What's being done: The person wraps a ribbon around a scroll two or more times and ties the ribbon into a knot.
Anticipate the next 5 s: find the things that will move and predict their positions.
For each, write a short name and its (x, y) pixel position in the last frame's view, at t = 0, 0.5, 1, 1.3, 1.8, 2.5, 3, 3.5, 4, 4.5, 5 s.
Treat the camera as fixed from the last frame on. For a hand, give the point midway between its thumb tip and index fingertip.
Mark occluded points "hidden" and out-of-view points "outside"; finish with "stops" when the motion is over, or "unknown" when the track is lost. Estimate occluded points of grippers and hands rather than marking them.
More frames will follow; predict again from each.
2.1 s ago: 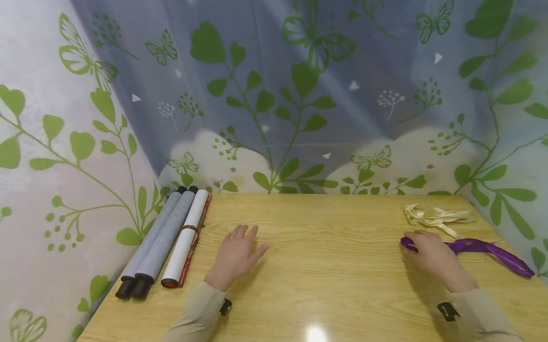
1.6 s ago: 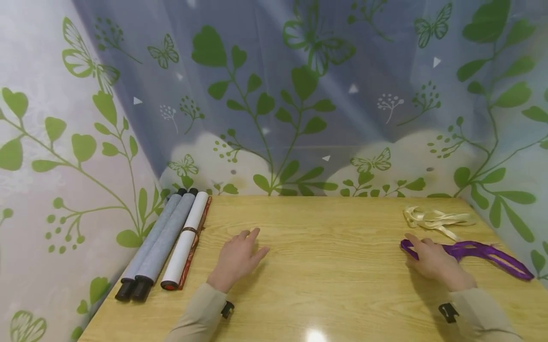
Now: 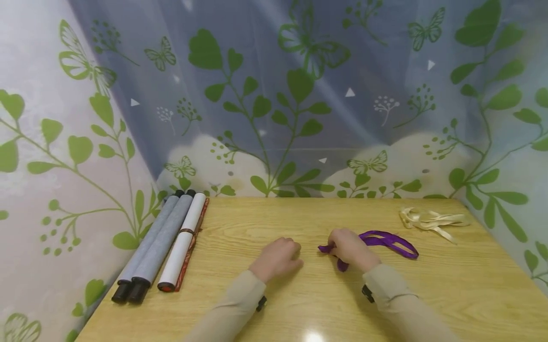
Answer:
purple ribbon: (375, 238) (349, 242) (327, 242) (319, 234) (312, 236) (319, 235) (333, 238) (332, 239) (329, 241) (325, 243) (320, 246)
left hand: (297, 257) (298, 248) (287, 231) (262, 224) (258, 230) (239, 228) (264, 238) (243, 243) (245, 240) (238, 241) (229, 244)
right hand: (329, 249) (303, 247) (333, 242) (339, 247) (312, 260) (376, 242) (403, 242) (425, 245) (409, 228) (391, 246) (394, 249)

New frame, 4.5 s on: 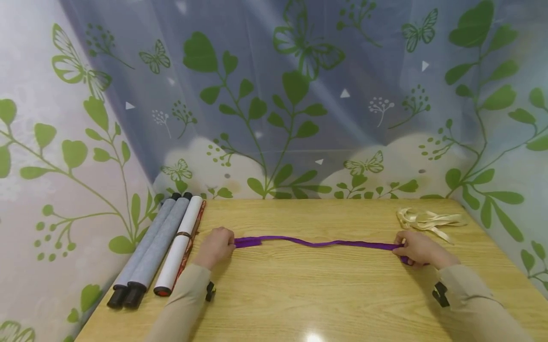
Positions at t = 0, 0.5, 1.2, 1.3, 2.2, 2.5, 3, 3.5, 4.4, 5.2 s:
left hand: (235, 243) (226, 246) (220, 244) (221, 241) (218, 241) (213, 241) (200, 244) (193, 246) (187, 241) (194, 240)
right hand: (388, 247) (391, 249) (388, 246) (387, 243) (374, 240) (372, 242) (368, 240) (365, 240) (353, 241) (350, 242)

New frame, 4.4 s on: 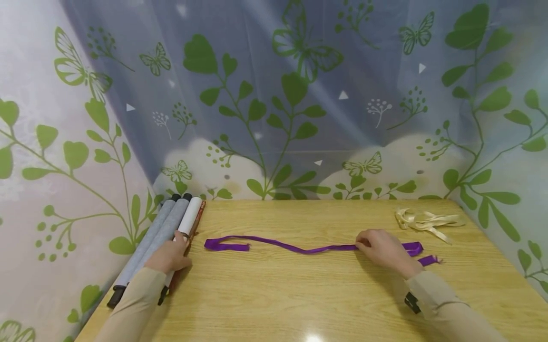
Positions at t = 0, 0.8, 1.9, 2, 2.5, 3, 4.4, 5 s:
purple ribbon: (315, 251) (315, 251) (316, 250) (316, 250) (316, 250) (315, 251) (313, 251) (362, 248)
white scroll with red trim: (184, 236) (187, 240) (195, 227) (200, 226) (215, 224) (235, 226) (287, 235) (307, 240)
left hand: (186, 242) (193, 241) (205, 221) (208, 220) (222, 220) (240, 222) (291, 233) (307, 238)
right hand: (352, 241) (349, 243) (346, 242) (345, 242) (342, 245) (337, 245) (313, 238) (310, 228)

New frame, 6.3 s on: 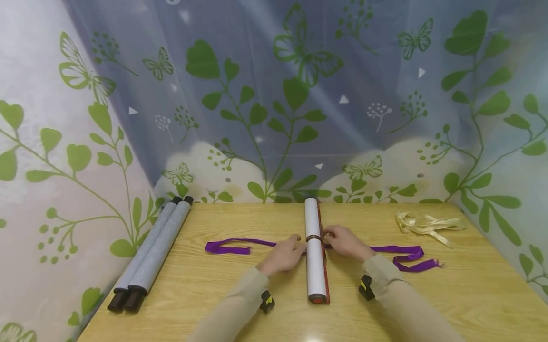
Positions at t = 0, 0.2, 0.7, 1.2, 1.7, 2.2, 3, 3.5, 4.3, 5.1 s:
purple ribbon: (328, 247) (303, 253) (302, 247) (302, 241) (303, 239) (301, 241) (321, 237) (322, 228) (302, 205) (310, 211)
left hand: (302, 238) (298, 243) (294, 241) (300, 238) (300, 237) (298, 237) (287, 230) (297, 223) (300, 203) (298, 199)
right hand: (320, 233) (321, 239) (320, 234) (321, 234) (320, 236) (319, 236) (332, 231) (322, 216) (298, 208) (304, 203)

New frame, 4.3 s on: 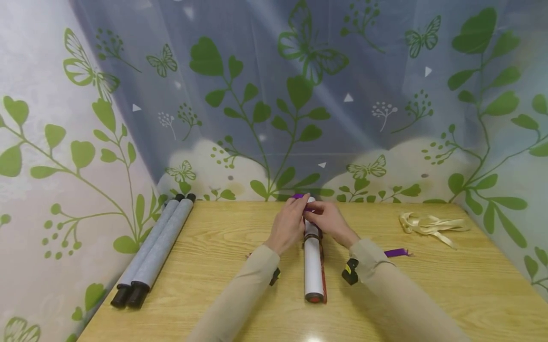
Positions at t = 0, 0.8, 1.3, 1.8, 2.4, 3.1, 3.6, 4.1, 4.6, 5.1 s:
purple ribbon: (305, 204) (313, 210) (314, 215) (316, 217) (315, 217) (311, 220) (309, 223) (312, 228) stops
left hand: (303, 202) (300, 198) (309, 213) (310, 217) (310, 219) (281, 200) (275, 212) (258, 220) (256, 224) (267, 221)
right hand: (301, 207) (307, 202) (310, 201) (309, 202) (313, 199) (349, 189) (370, 186) (382, 195) (379, 208) (359, 211)

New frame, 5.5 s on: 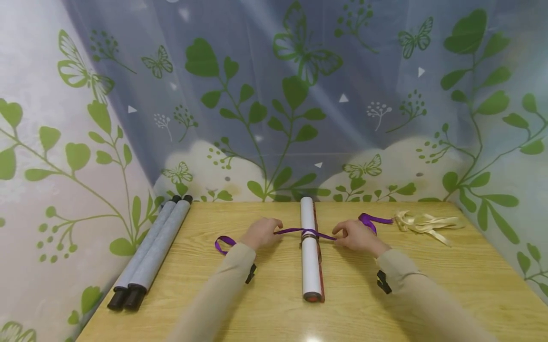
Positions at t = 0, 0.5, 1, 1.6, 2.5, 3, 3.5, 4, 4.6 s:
purple ribbon: (308, 231) (309, 231) (311, 228) (312, 228) (310, 215) (310, 223) stops
left hand: (281, 230) (282, 213) (299, 204) (302, 203) (306, 203) (307, 206) (307, 205) (297, 203) (286, 226)
right hand: (331, 235) (343, 228) (346, 208) (342, 189) (300, 176) (306, 190) (304, 201) stops

